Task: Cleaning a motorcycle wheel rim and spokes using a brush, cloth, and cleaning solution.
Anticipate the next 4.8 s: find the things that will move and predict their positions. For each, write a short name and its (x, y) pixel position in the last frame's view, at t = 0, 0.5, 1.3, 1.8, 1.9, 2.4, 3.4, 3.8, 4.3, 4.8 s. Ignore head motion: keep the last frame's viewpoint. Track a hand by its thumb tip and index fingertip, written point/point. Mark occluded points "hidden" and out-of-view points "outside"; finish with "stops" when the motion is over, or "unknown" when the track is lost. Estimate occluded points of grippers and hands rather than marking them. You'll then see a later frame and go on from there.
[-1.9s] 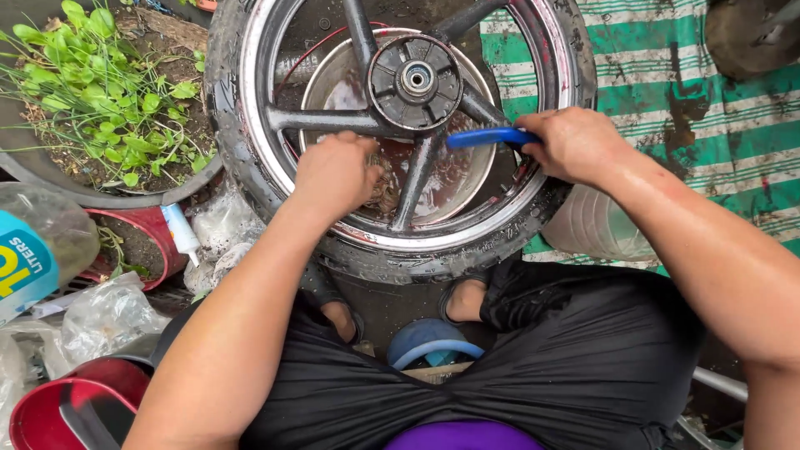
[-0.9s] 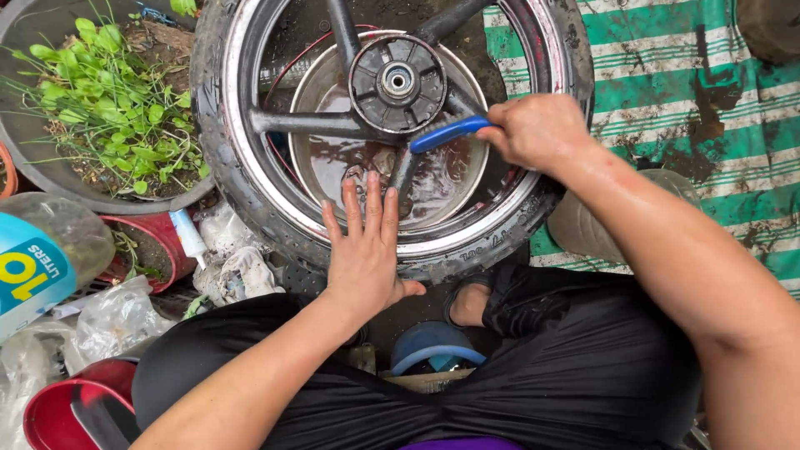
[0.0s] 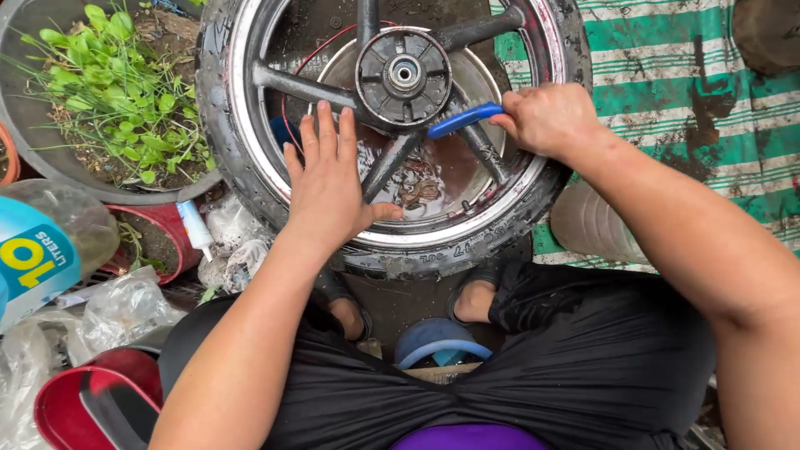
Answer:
blue scrub brush: (475, 115) (445, 127) (470, 125) (448, 139) (456, 138) (494, 115) (444, 132) (436, 142) (436, 155) (371, 209)
left hand: (404, 215)/(348, 113) (424, 209)/(399, 106) (399, 204)/(362, 100) (377, 208)/(331, 98) (378, 207)/(330, 94) (375, 209)/(342, 102) (387, 232)/(361, 124) (371, 239)/(352, 119) (331, 205)/(318, 113) (324, 191)/(336, 116)
right hand: (481, 127)/(511, 125) (453, 137)/(481, 128) (475, 135)/(507, 135) (459, 146)/(486, 146) (467, 146)/(495, 147) (510, 124)/(540, 125) (450, 144)/(483, 157) (442, 152)/(484, 165) (431, 159)/(484, 176) (383, 196)/(435, 210)

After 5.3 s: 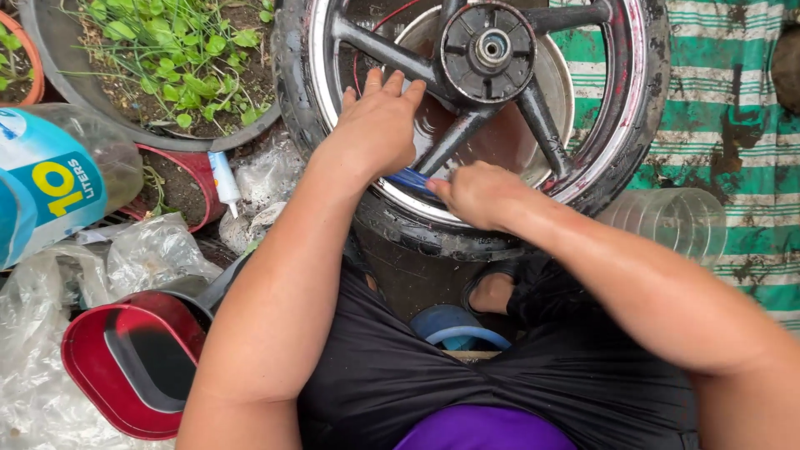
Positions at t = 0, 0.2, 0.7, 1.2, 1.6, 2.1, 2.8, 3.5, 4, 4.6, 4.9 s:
blue scrub brush: (421, 183) (459, 198) (420, 186) (419, 187) (429, 194) (421, 191) (408, 183) (415, 191) (396, 177) (378, 156) (397, 181)
left hand: (384, 136)/(415, 77) (375, 136)/(407, 79) (400, 132)/(408, 77) (382, 152)/(388, 78) (370, 134)/(397, 72) (381, 131)/(404, 73) (379, 192)/(389, 87) (362, 246)/(402, 121) (373, 243)/(366, 114) (372, 242)/(363, 110) (373, 241)/(339, 109)
right hand: (429, 181)/(471, 210) (463, 198)/(512, 226) (427, 182)/(459, 207) (430, 191)/(447, 200) (441, 199)/(462, 206) (429, 191)/(448, 196) (421, 188)/(442, 204) (423, 192)/(446, 211) (407, 181)/(434, 200) (389, 167)/(409, 190) (409, 181)/(429, 206)

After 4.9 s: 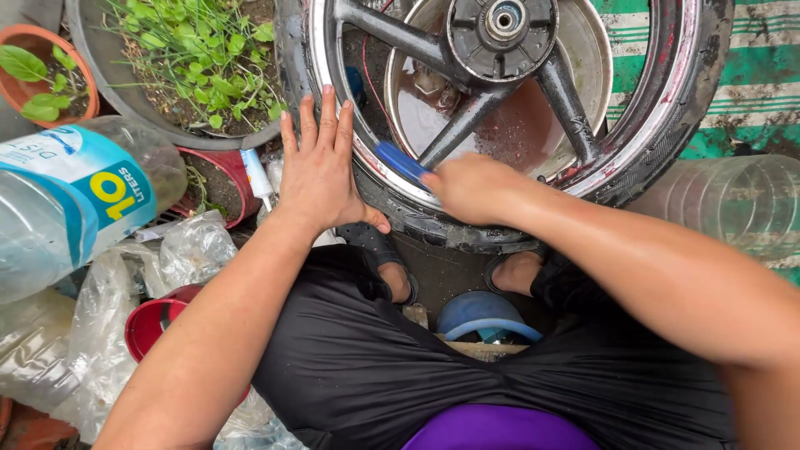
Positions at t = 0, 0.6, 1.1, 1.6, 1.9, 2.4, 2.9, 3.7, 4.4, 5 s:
blue scrub brush: (411, 170) (369, 126) (367, 112) (372, 114) (380, 146) (366, 119) (352, 104) (414, 170) (350, 82) (361, 110)
left hand: (391, 232)/(348, 101) (391, 236)/(345, 104) (392, 237)/(341, 105) (393, 237)/(335, 107) (391, 238)/(337, 108) (391, 238)/(336, 108) (392, 239)/(334, 111) (397, 241)/(338, 113) stops
right hand: (423, 170)/(447, 193) (381, 136)/(401, 160) (377, 124)/(400, 143) (381, 134)/(404, 157) (386, 145)/(408, 169) (366, 123)/(391, 150) (367, 118)/(385, 143) (416, 173)/(442, 198) (355, 99)/(380, 135) (368, 126)/(395, 157)

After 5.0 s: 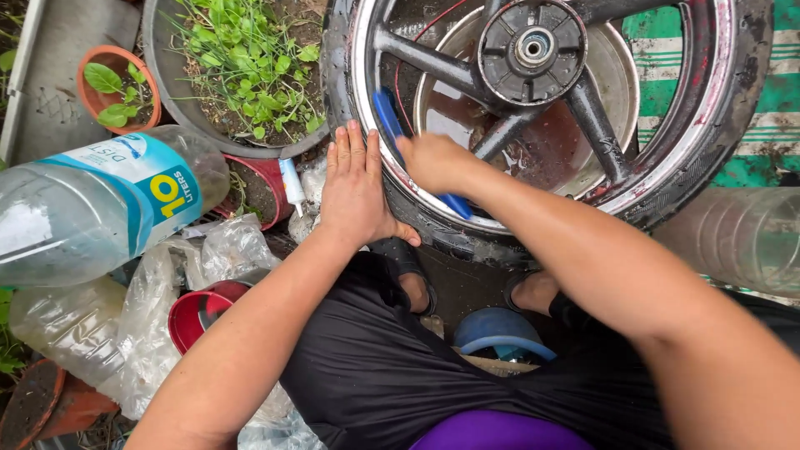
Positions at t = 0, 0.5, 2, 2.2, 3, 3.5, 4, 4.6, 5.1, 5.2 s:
blue scrub brush: (392, 127) (401, 145) (426, 175) (453, 171) (570, 158) (597, 155) (526, 172) (509, 180) (573, 149) (586, 139)
left hand: (421, 252)/(372, 134) (420, 254)/(375, 134) (417, 253)/(386, 129) (494, 262)/(449, 143) (452, 143)/(448, 148) (457, 135)/(447, 135) (474, 121)/(462, 127) (686, 225)/(728, 217) (545, 157)/(540, 158) (538, 178)/(533, 178)
right hand: (398, 143)/(422, 172) (414, 160)/(432, 186) (434, 177)/(452, 197) (435, 177)/(456, 196) (582, 170)/(608, 175) (628, 169)/(635, 172) (565, 170)/(565, 160) (573, 132)/(574, 115) (605, 162)/(617, 157) (628, 147)/(642, 147)

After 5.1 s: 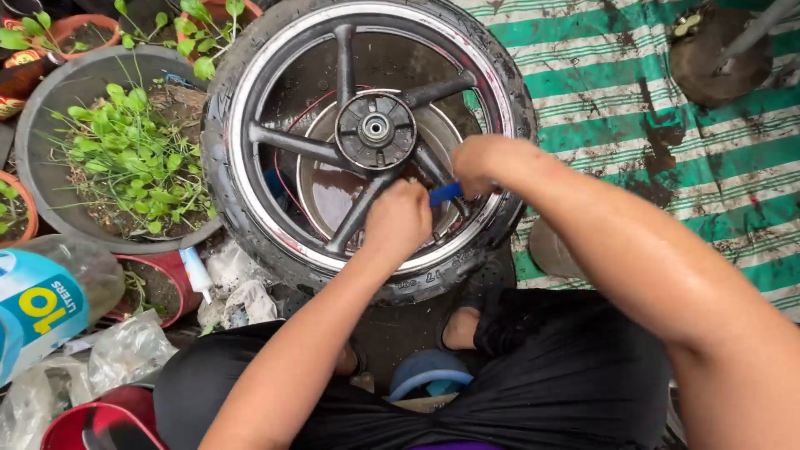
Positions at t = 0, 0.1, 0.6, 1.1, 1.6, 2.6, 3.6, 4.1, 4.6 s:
blue scrub brush: (446, 193) (451, 184) (464, 162) (434, 193) (414, 218) (342, 233) (314, 213) (316, 218) (310, 206)
left hand: (423, 202)/(421, 203) (428, 221)/(426, 221) (414, 214)/(414, 219) (430, 199)/(413, 212) (548, 241)/(572, 219) (352, 305)/(301, 203) (353, 305)/(305, 199) (351, 303)/(305, 197) (336, 289)/(273, 192)
right hand: (472, 199)/(479, 193) (482, 185)/(490, 183) (502, 165)/(507, 165) (457, 191)/(463, 182) (451, 203)/(452, 195) (376, 245)/(357, 234) (343, 238)/(329, 221) (345, 239)/(331, 223) (339, 235)/(328, 218)

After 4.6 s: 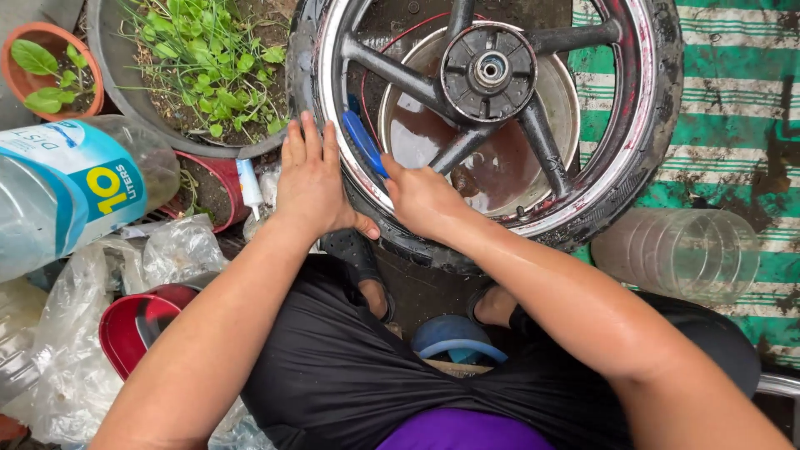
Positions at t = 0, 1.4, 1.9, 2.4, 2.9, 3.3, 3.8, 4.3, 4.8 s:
blue scrub brush: (369, 149) (356, 128) (355, 118) (354, 112) (349, 77) (350, 103) (350, 71) (355, 111) (367, 143)
right hand: (395, 189)/(385, 166) (375, 167)/(372, 146) (375, 160)/(372, 142) (374, 152)/(370, 133) (360, 121)/(358, 103) (366, 136)/(364, 116) (358, 117)/(362, 100) (373, 151)/(371, 132) (387, 180)/(379, 157)

